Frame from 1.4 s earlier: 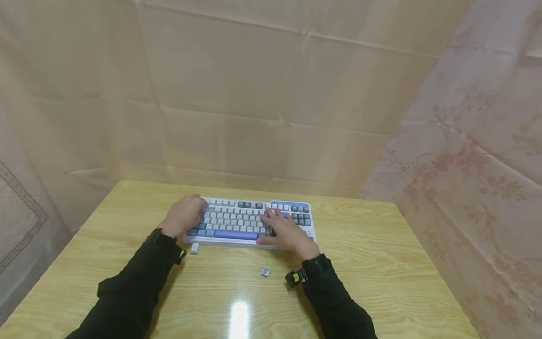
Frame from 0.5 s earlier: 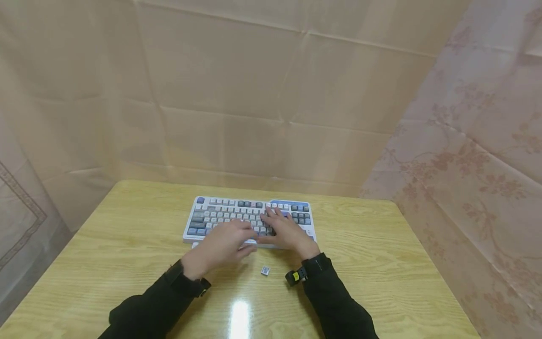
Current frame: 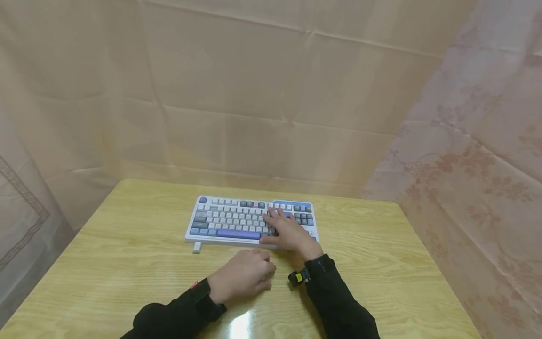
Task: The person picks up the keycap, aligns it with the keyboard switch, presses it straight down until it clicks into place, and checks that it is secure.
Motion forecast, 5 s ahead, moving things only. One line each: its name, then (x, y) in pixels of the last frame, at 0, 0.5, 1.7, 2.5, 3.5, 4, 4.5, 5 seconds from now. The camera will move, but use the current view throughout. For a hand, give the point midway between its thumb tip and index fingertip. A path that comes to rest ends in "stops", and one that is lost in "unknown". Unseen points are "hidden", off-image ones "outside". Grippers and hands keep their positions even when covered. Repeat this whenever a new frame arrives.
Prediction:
small white keycap: (267, 272) (267, 274) hidden (236, 252) (238, 252) (235, 252) (235, 245) (211, 210)
left hand: (271, 280) (266, 278) (246, 250) (241, 253) (241, 256) (237, 256) (237, 248) (220, 214)

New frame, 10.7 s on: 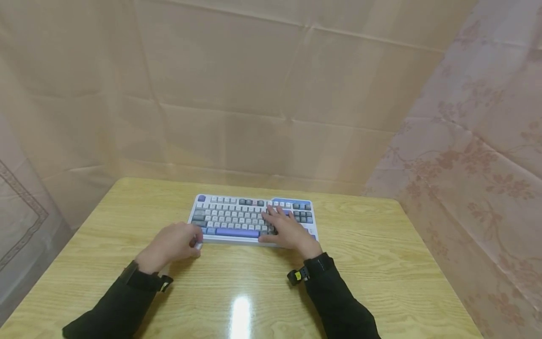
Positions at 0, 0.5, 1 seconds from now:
small white keycap: (198, 246) (198, 247) (197, 230)
left hand: (201, 250) (201, 253) (200, 232)

